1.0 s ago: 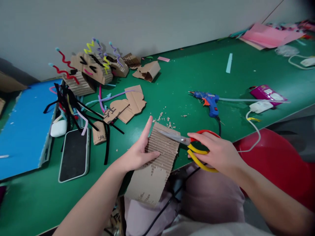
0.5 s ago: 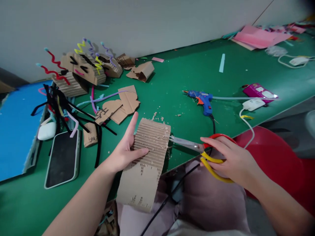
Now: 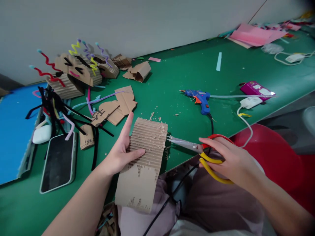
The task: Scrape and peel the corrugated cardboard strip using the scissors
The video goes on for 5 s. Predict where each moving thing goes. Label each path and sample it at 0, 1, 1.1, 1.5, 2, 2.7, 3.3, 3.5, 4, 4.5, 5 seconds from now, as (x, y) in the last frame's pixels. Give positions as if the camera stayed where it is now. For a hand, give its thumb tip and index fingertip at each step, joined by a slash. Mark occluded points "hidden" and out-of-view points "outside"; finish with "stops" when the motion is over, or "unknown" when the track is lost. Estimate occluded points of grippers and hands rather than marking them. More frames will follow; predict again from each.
corrugated cardboard strip: (142, 165) (142, 164) (142, 164) (142, 165) (142, 165) (141, 172) (142, 167) (141, 169) (140, 171) (141, 174) (142, 169)
left hand: (145, 147)/(131, 113) (145, 148)/(131, 114) (146, 147)/(131, 113) (145, 147)/(131, 114) (145, 148)/(132, 114) (147, 151)/(138, 118) (146, 149)/(136, 116) (147, 150)/(136, 117) (147, 151)/(138, 116) (148, 153)/(142, 119) (147, 150)/(139, 117)

